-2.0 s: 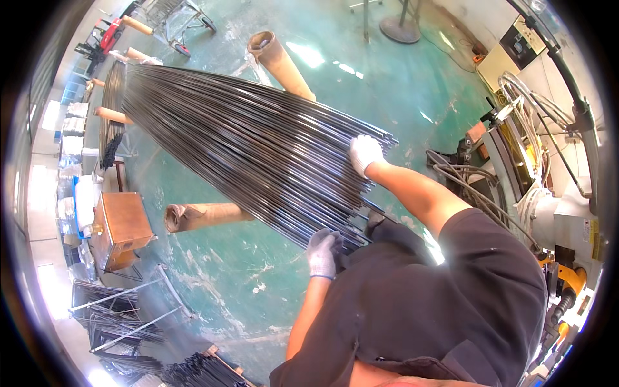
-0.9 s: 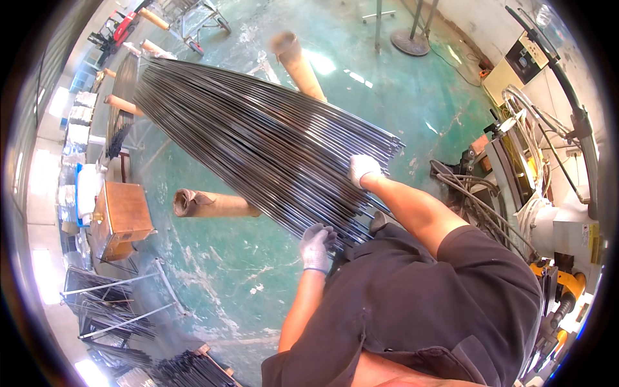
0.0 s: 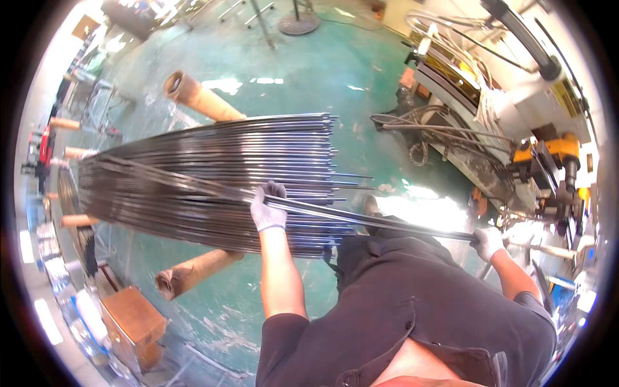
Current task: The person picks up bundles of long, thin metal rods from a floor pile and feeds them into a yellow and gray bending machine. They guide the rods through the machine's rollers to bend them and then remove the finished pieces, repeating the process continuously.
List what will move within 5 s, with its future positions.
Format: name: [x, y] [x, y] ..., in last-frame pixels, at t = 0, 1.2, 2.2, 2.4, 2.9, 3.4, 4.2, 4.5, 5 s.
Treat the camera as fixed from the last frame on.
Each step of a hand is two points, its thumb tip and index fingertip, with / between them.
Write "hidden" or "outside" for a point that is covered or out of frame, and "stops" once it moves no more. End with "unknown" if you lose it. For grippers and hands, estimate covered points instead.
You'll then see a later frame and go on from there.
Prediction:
bundle of thin black metal rods: [276, 202] [522, 185] [532, 171] [530, 166] [526, 165] [530, 167] [531, 176] [516, 169] [519, 199]
left hand: [259, 186]/[268, 186] [477, 72]/[472, 68] [483, 92]/[484, 96] [485, 99]/[487, 102] [486, 92]/[488, 98] [485, 99]/[487, 101] [334, 19]/[341, 18] [343, 18]/[348, 16] [347, 34]/[348, 39]
right hand: [468, 243]/[474, 242] [537, 235]/[535, 233] [553, 198]/[548, 199] [552, 195]/[550, 194] [546, 184]/[539, 184] [550, 197]/[548, 198] [490, 269]/[481, 267] [492, 269]/[485, 266] [501, 241]/[497, 245]

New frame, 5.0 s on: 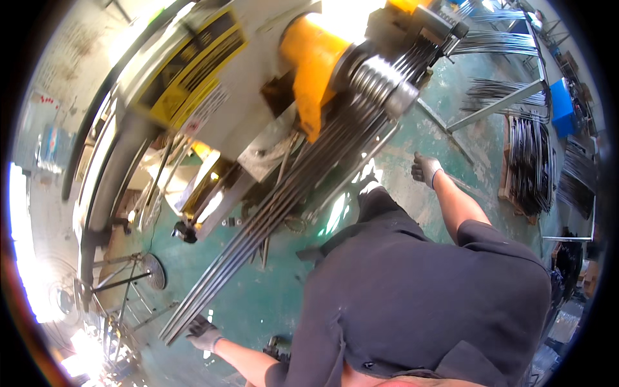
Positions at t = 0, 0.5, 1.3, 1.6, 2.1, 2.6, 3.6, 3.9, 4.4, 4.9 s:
bundle of thin black metal rods: [360, 118] [360, 118] [363, 78] [358, 78] [355, 78] [378, 74] [384, 72] stops
left hand: [185, 335]/[185, 323] [293, 216]/[297, 207] [230, 235]/[227, 219] [211, 260]/[208, 240] [177, 251]/[172, 237] [43, 137]/[52, 133] unknown
right hand: [414, 152]/[417, 162] [395, 130]/[397, 137] [407, 45]/[397, 46] [388, 41]/[383, 42] [387, 41]/[384, 45] [383, 42]/[381, 44] [386, 39]/[381, 42] [386, 39]/[382, 41] [386, 40]/[383, 42] [380, 46]/[377, 48]

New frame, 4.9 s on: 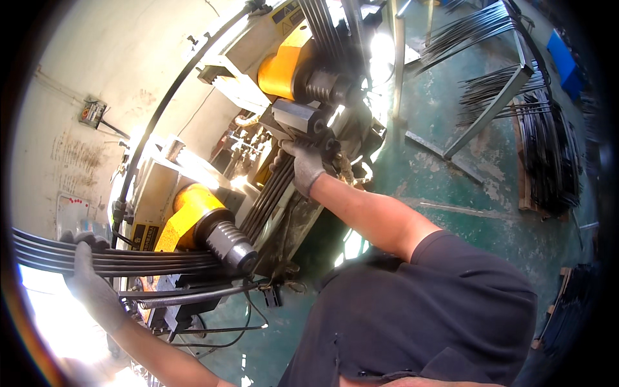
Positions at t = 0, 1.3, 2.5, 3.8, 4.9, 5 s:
bundle of thin black metal rods: [270, 196] [283, 193] [532, 117] hidden hidden hidden
left hand: [81, 245]/[70, 231] [106, 269]/[96, 252] [440, 231]/[437, 228] [476, 221]/[469, 225] [409, 368]/[407, 366] [400, 379]/[397, 378]
right hand: [286, 143]/[285, 145] [286, 158]/[283, 161] [533, 78]/[533, 82] [472, 203]/[464, 199] [362, 295]/[358, 284] [337, 328]/[332, 316]

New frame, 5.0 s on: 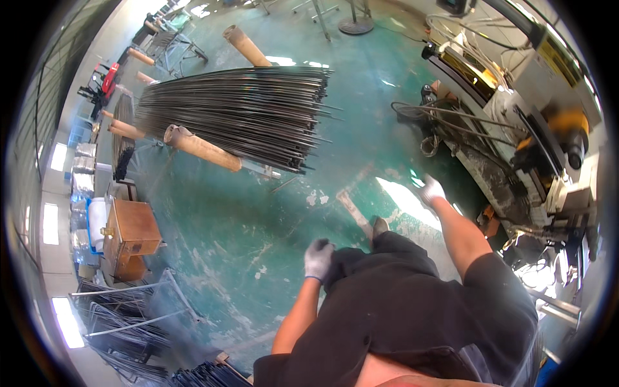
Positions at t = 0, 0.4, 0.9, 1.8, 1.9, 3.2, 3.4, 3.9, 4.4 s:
bundle of thin black metal rods: hidden hidden hidden hidden hidden [410, 138] [455, 133] [518, 142] [537, 146]
left hand: [329, 246]/[327, 241] [299, 203]/[299, 201] [264, 189]/[264, 189] [280, 172]/[281, 171] [280, 169]/[281, 168] [309, 54]/[308, 53] [386, 44]/[391, 43] [418, 23]/[427, 33] [461, 48]/[469, 55]
right hand: [413, 185]/[421, 181] [309, 121]/[318, 94] [306, 129]/[309, 117] [301, 130]/[308, 128] [297, 127]/[307, 128] [494, 230]/[494, 215] [501, 210]/[502, 206] [558, 219]/[555, 215] [571, 207]/[569, 206]

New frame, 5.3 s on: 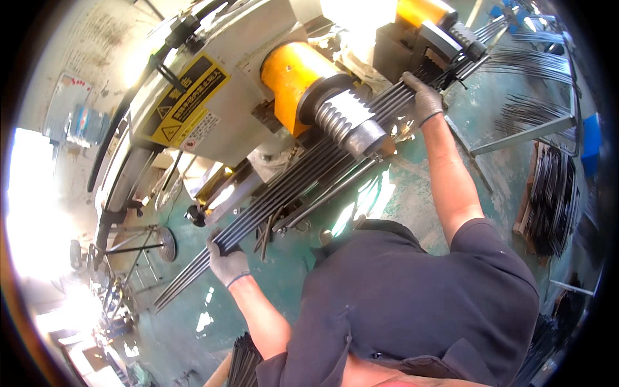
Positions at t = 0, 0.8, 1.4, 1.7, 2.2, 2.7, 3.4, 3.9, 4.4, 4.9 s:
bundle of thin black metal rods: [314, 163] [338, 143] [321, 160] [320, 167] [382, 132] [382, 132] [374, 95] [367, 96] [377, 96] [384, 94]
left hand: [206, 242]/[211, 232] [168, 300]/[168, 290] [165, 300]/[161, 295] [167, 300]/[160, 294] [175, 311]/[177, 300] [291, 226]/[296, 220] [242, 216]/[252, 201] [199, 239]/[202, 221] [139, 217]/[140, 194] [77, 138]/[83, 123]
right hand: [406, 76]/[405, 78] [442, 180]/[434, 191] [425, 183]/[420, 189] [434, 190]/[427, 194] [416, 186]/[416, 193] [410, 154]/[411, 159] [415, 66]/[404, 68] [397, 61]/[392, 64] [397, 56]/[394, 59] [401, 55]/[398, 58]

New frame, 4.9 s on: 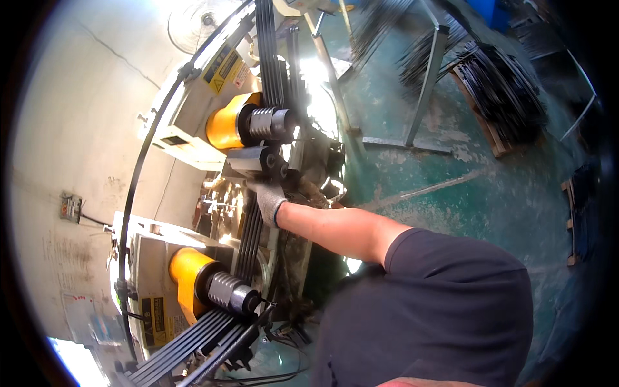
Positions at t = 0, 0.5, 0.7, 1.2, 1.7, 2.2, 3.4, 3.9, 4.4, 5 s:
bundle of thin black metal rods: [251, 232] [252, 235] [251, 234] [251, 238] [251, 241] [251, 239] [258, 233] [281, 228] [440, 127] [449, 47]
left hand: [119, 368]/[115, 357] [89, 296]/[80, 284] [95, 297]/[84, 285] [94, 298]/[81, 288] [95, 300]/[80, 289] [60, 309]/[56, 297] [105, 344]/[96, 338] outside [333, 312]/[334, 301] [417, 172]/[410, 172]
right hand: [247, 179]/[248, 182] [251, 178]/[251, 182] [250, 177]/[250, 182] [250, 178]/[249, 183] [250, 180]/[249, 185] [250, 184]/[250, 187] [257, 193]/[258, 197] [269, 200]/[269, 204] [431, 88]/[429, 97] [439, 31]/[442, 31]

